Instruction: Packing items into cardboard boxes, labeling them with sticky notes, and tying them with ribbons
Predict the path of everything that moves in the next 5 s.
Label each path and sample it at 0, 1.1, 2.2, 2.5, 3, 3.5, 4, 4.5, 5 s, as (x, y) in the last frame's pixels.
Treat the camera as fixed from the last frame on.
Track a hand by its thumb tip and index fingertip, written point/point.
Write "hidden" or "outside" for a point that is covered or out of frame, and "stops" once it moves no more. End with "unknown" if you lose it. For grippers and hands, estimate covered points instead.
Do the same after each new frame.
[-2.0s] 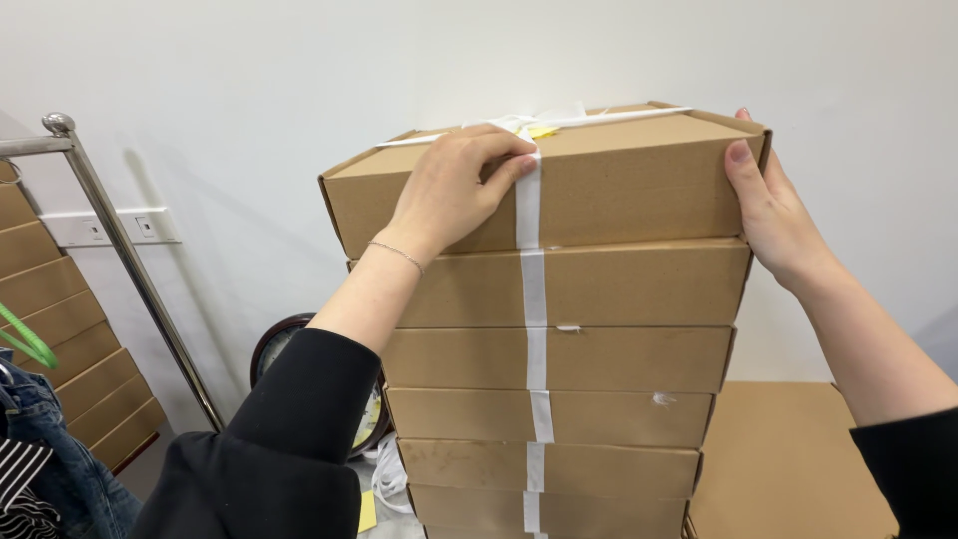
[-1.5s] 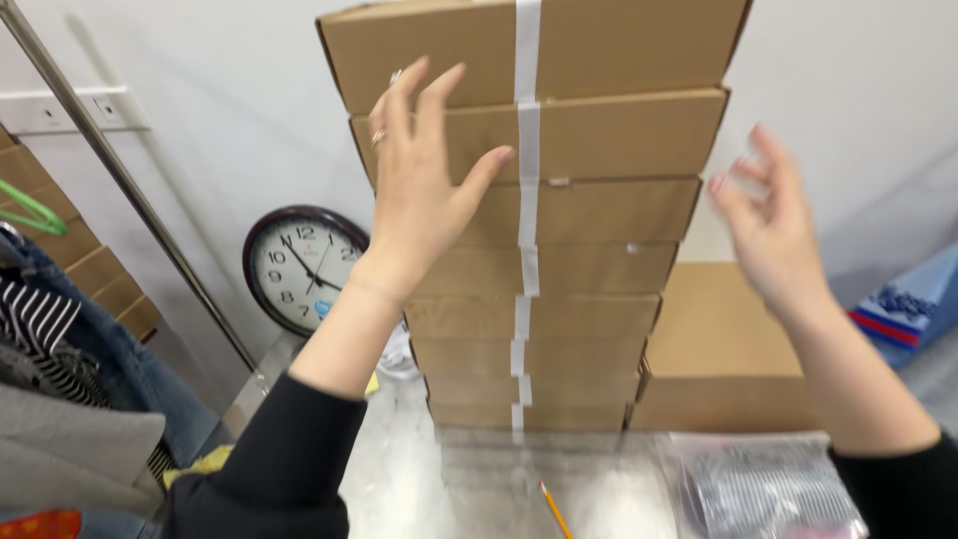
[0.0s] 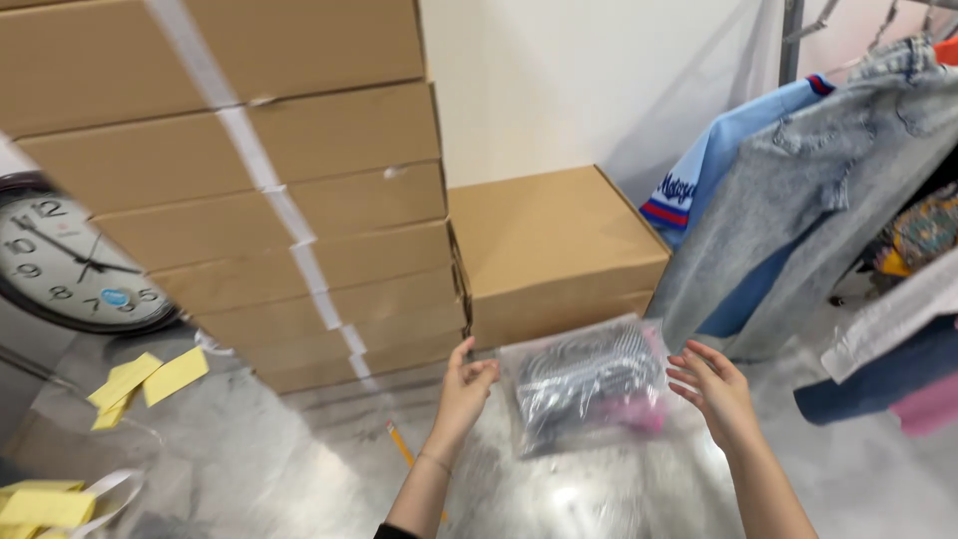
flat brown cardboard box: (554, 240) (553, 241) (593, 464) outside outside outside (302, 533) (313, 535) outside
yellow pencil: (410, 457) (410, 457) (410, 457) (410, 457) (410, 457) (442, 453) (473, 450) (502, 447) (492, 457)
left hand: (493, 366)/(475, 340) (478, 319)/(459, 305) outside/(428, 500) outside outside outside outside outside outside
right hand: (690, 353)/(687, 347) (659, 221)/(668, 252) outside/(790, 534) outside outside outside (478, 505)/(469, 483) (503, 501)/(514, 511) (468, 532)/(468, 483)

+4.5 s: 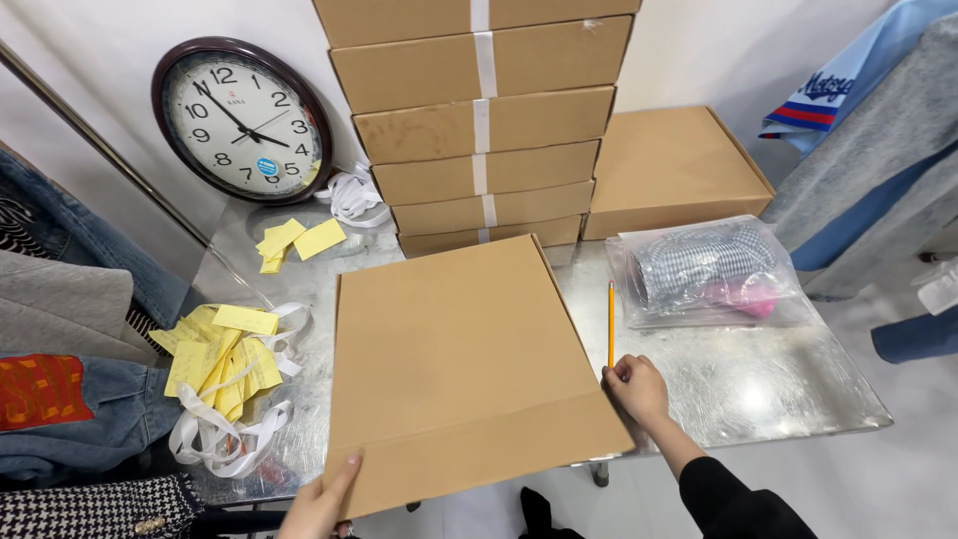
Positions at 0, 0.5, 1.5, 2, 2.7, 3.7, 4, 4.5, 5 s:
flat brown cardboard box: (457, 367) (457, 359) (466, 307) (466, 307) (466, 307) (466, 307) (466, 307) (466, 307) (458, 317)
bagged black-and-white checkered garment: (704, 269) (704, 269) (704, 269) (705, 268) (687, 258) (466, 363) (461, 370) stops
left hand: (359, 454)/(360, 485) (289, 238)/(214, 220) (653, 302)/(626, 310) (665, 268)/(616, 295) (607, 249)/(606, 246) (411, 430)/(413, 419) (452, 381)/(432, 352) (471, 371)/(456, 334) (343, 248)/(332, 228)
right hand: (607, 370)/(617, 379) (582, 385)/(580, 350) (820, 367)/(804, 369) (796, 259)/(773, 282) (759, 277)/(745, 253) (555, 407)/(553, 403) (523, 357)/(529, 339) (485, 380)/(491, 333) (617, 337)/(612, 333)

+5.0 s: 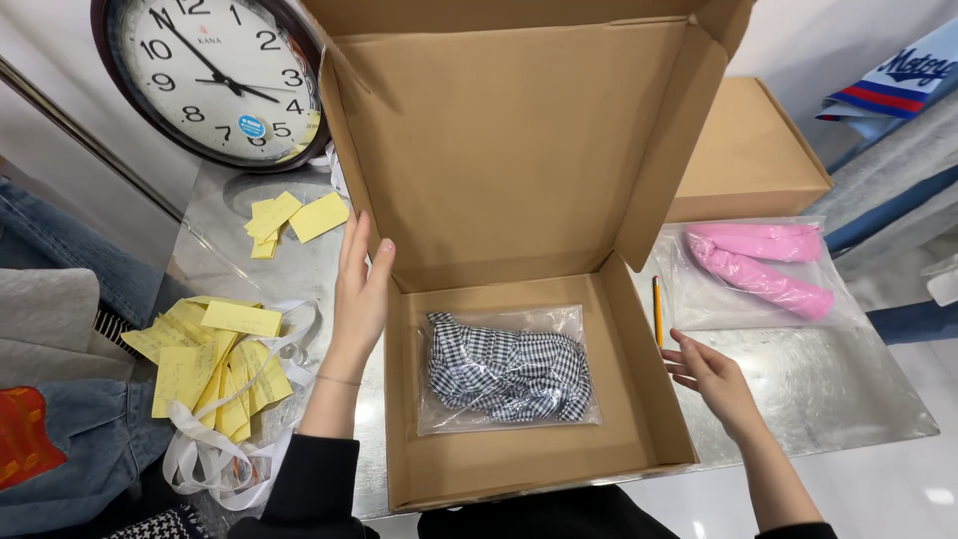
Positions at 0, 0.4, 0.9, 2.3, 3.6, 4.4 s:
flat brown cardboard box: (516, 322) (525, 356) (545, 405) (534, 301) (511, 341) (511, 341)
left hand: (387, 244)/(365, 214) (338, 337)/(365, 313) (364, 491)/(414, 465) (287, 299)/(296, 227) (357, 380)/(359, 367) (371, 395)/(364, 373)
right hand: (685, 341)/(671, 332) (741, 327)/(689, 324) (736, 422)/(703, 437) (754, 253)/(769, 220) (399, 257)/(394, 250) (398, 276)/(415, 294)

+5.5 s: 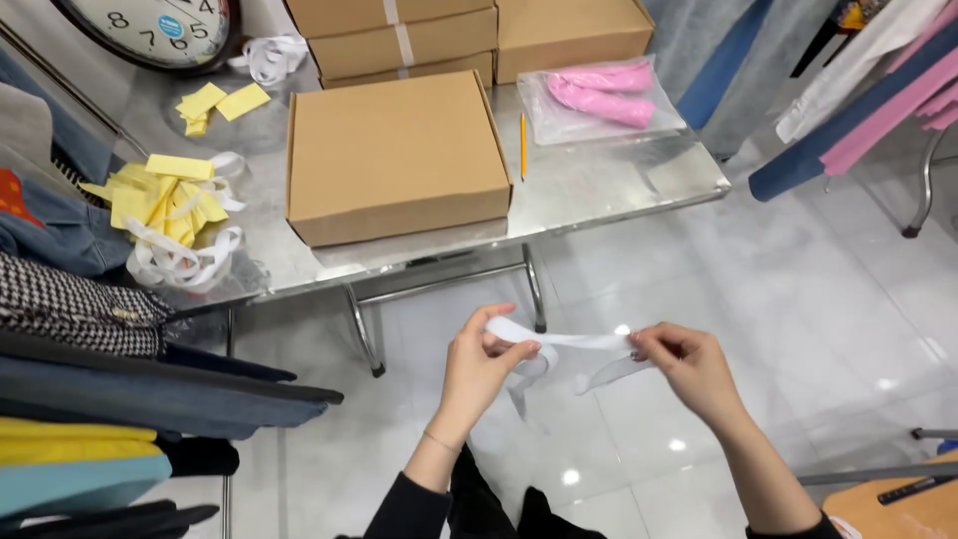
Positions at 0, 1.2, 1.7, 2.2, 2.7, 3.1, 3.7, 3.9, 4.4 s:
long white ribbon: (576, 341) (473, 255) (512, 224) (580, 289) (588, 323) (469, 246) (424, 163) (417, 150) (409, 146)
left hand: (535, 349)/(514, 309) (308, 258)/(300, 270) (510, 194)/(505, 238) (574, 279)/(571, 302) (548, 319)/(541, 341) (358, 245)/(358, 275) (308, 168)/(309, 189) (298, 161)/(299, 178) (291, 161)/(295, 166)
right hand: (634, 338)/(626, 344) (628, 256)/(631, 276) (527, 219)/(533, 229) (576, 280)/(576, 289) (627, 329)/(634, 338) (577, 239)/(585, 250) (539, 155)/(545, 163) (531, 140)/(536, 145) (512, 129)/(515, 133)

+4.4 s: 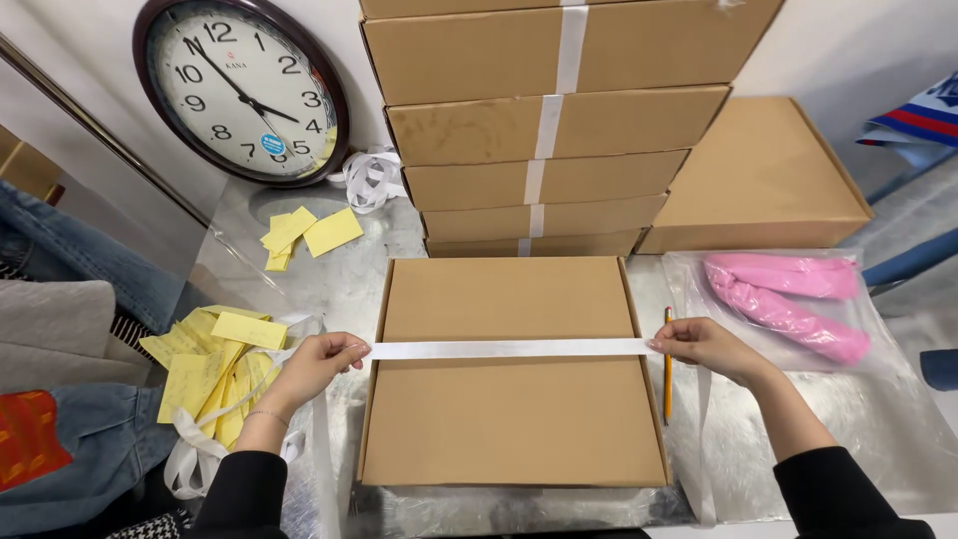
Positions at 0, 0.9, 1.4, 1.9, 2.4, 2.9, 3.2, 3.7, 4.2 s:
flat brown cardboard box: (512, 370) (512, 370) (520, 371) (526, 324) (514, 390) (507, 370) (518, 375) stops
long white ribbon: (512, 349) (517, 371) (519, 375) (533, 382) (345, 426) (360, 459) (358, 383) (349, 367) (400, 394)
left hand: (366, 351)/(369, 351) (373, 375)/(376, 374) (391, 368)/(394, 364) (370, 356)/(382, 346) (350, 375)/(358, 378) (359, 381)/(370, 380) (316, 393)/(332, 373) (298, 352)/(312, 348) (453, 285)/(451, 302)
right hand: (652, 347)/(654, 350) (658, 375)/(652, 366) (623, 381)/(627, 371) (692, 353)/(681, 326) (678, 355)/(654, 339) (657, 356)/(635, 334) (703, 373)/(679, 355) (700, 354)/(691, 339) (577, 322)/(560, 292)

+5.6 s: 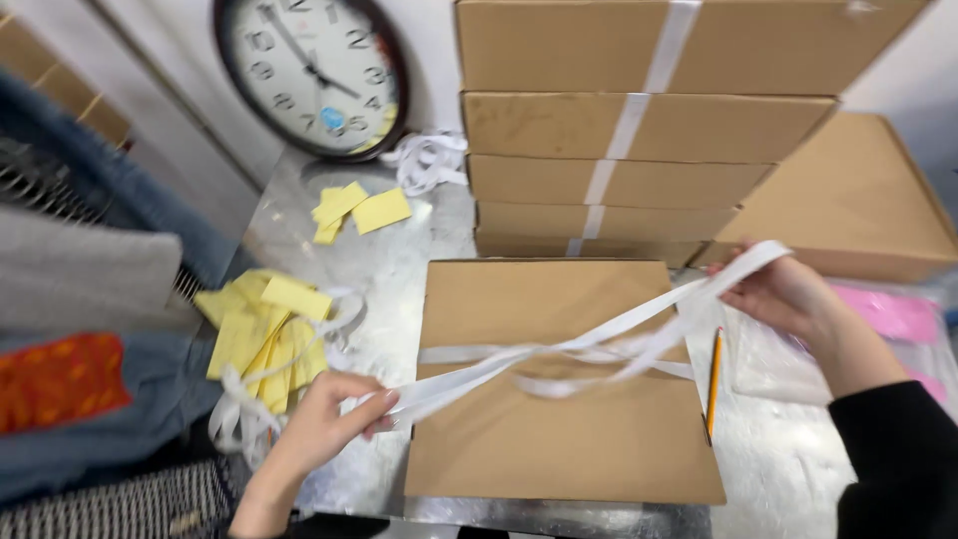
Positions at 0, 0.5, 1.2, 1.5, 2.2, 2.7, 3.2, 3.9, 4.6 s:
flat brown cardboard box: (560, 377) (560, 377) (560, 377) (560, 377) (560, 377) (560, 377) (557, 402) (550, 394) (552, 376)
long white ribbon: (557, 350) (549, 360) (546, 381) (550, 363) (547, 341) (541, 346) (534, 386) (541, 390) (538, 374)
left hand: (398, 392)/(372, 439) outside (531, 393)/(519, 392) (543, 383)/(554, 403) (541, 400)/(564, 409) (546, 507)/(563, 512) outside outside outside
right hand: (739, 246)/(739, 252) (725, 177)/(715, 212) (593, 371)/(590, 360) (578, 311)/(588, 311) (548, 260)/(553, 257) (541, 248)/(547, 249) (574, 287)/(578, 284) (583, 286)/(577, 288) (585, 283)/(578, 282)

